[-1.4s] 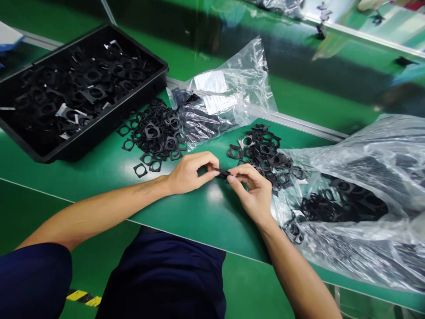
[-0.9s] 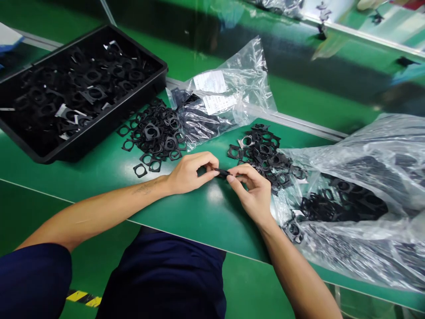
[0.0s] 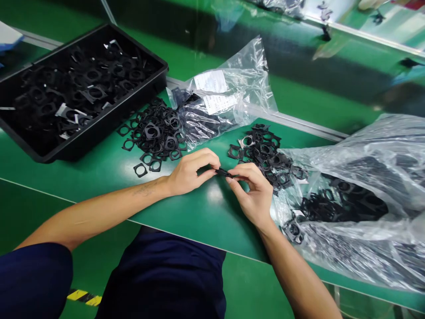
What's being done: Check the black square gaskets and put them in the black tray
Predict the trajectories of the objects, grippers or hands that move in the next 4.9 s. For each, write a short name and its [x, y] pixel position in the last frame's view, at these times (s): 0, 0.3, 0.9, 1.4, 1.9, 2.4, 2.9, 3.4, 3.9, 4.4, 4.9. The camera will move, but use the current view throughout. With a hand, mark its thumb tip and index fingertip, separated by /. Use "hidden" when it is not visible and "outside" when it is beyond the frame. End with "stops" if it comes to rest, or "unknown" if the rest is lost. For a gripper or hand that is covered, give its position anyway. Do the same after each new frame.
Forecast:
black square gasket: [223, 173] [223, 173] [222, 174] [224, 172] [226, 174] [226, 177] [224, 174] [223, 182] [225, 171] [225, 174] [225, 175]
left hand: [217, 168]/[217, 171] [215, 166]/[217, 170] [214, 167]/[217, 172] [221, 169]/[218, 167] [224, 169]/[221, 168] [223, 179]/[220, 175] [224, 173]/[218, 170] [224, 182]/[224, 174] [225, 175]/[218, 168] stops
right hand: [226, 176]/[226, 174] [225, 178]/[229, 170] [226, 178]/[226, 178] [227, 175]/[227, 171] [228, 175]/[229, 169] [228, 174]/[230, 173] [229, 173]/[228, 169] [229, 173]/[230, 166] [228, 172]/[228, 176] [226, 181]/[225, 180] [226, 176]/[224, 181]

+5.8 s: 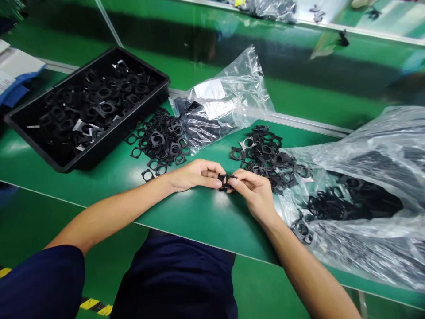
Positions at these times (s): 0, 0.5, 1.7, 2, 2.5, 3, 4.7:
black square gasket: [224, 183] [227, 184] [225, 178] [223, 178] [228, 178] [215, 150] [221, 187]
left hand: [225, 186]/[223, 181] [227, 189]/[223, 181] [224, 178]/[219, 172] [225, 175]/[216, 173] [225, 177]/[222, 174] [208, 147]/[211, 141] [209, 185]/[211, 180]
right hand: [228, 179]/[229, 185] [227, 179]/[228, 185] [228, 181]/[229, 175] [227, 187]/[228, 172] [234, 177]/[235, 179] [236, 168]/[231, 165] [237, 178]/[230, 171]

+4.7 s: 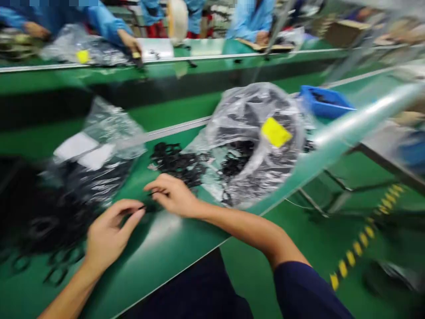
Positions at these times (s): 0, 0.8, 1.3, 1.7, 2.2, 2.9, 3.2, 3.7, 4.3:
black square gasket: [149, 208] [137, 195] [133, 195] [132, 197] [135, 199] [133, 197] [134, 197] [136, 205] [140, 207]
left hand: [133, 217]/[134, 210] [129, 197]/[129, 195] [126, 196]/[127, 196] [128, 197]/[127, 197] [130, 198]/[130, 200] [126, 199]/[127, 200] [126, 199]/[126, 197] [133, 205]/[134, 206] [131, 209]/[133, 206]
right hand: [153, 192]/[142, 191] [137, 194]/[148, 189] [131, 200]/[145, 193] [132, 203]/[144, 195] [131, 205]/[144, 199] [135, 198]/[143, 199] [137, 198]/[143, 199] [139, 200]/[147, 203] [142, 195]/[147, 197]

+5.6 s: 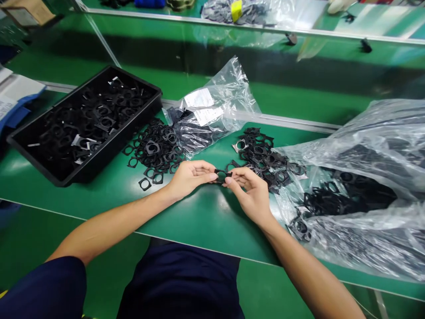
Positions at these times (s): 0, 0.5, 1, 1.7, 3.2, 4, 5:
black square gasket: [222, 176] [223, 182] [221, 178] [219, 183] [221, 179] [221, 186] [221, 181]
left hand: [220, 176]/[215, 174] [219, 184]/[218, 179] [220, 176]/[214, 174] [221, 179]/[220, 174] [217, 179]/[218, 176] [218, 190]/[218, 185] [220, 176]/[217, 174]
right hand: [225, 177]/[227, 177] [226, 178]/[230, 179] [226, 177]/[230, 177] [221, 180]/[224, 174] [224, 182]/[226, 187] [222, 183]/[222, 188] [225, 178]/[225, 176]

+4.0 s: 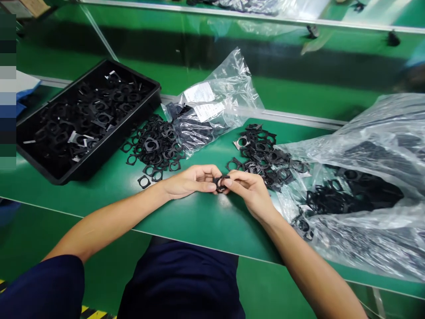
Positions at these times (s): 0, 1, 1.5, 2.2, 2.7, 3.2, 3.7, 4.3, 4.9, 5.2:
black square gasket: [221, 184] [221, 180] [221, 178] [217, 181] [222, 177] [214, 164] [87, 90] hidden hidden hidden
black square gasket: [233, 165] [233, 165] [233, 165] [233, 165] [233, 165] [232, 167] [230, 169] [228, 172] [225, 174] [218, 177]
left hand: [218, 189]/[218, 183] [221, 174]/[218, 172] [221, 176]/[217, 173] [220, 182]/[216, 174] [221, 179]/[216, 172] [215, 160]/[212, 157] [77, 86]/[73, 80] [152, 138]/[152, 140] [216, 171]/[222, 172] [213, 173]/[217, 175]
right hand: [223, 182]/[223, 187] [225, 177]/[226, 174] [225, 174]/[228, 175] [227, 176]/[223, 176] [224, 177]/[225, 174] [232, 167]/[228, 161] [231, 170]/[226, 170] [228, 174]/[220, 171] [225, 176]/[227, 169] [220, 181]/[221, 172]

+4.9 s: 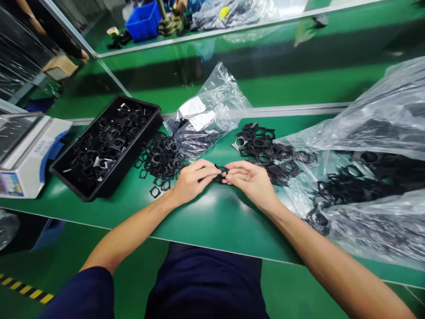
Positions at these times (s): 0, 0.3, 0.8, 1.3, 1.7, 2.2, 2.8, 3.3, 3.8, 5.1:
black square gasket: [222, 175] [217, 178] stops
left hand: [216, 174]/[221, 174] [213, 176]/[218, 178] [214, 176]/[217, 177] [216, 176]/[214, 169] [215, 176]/[213, 175] [216, 177]/[212, 179] [217, 178]/[212, 179] [211, 176]/[216, 173] [212, 174]/[215, 174] [217, 177]/[214, 176]
right hand: [223, 176]/[226, 170] [219, 182]/[221, 174] [218, 182]/[219, 175] [220, 178]/[225, 175] [221, 178]/[223, 175] [221, 179]/[226, 175] [222, 178]/[229, 173] [223, 175]/[225, 171] [223, 181]/[221, 175] [218, 180]/[224, 178]

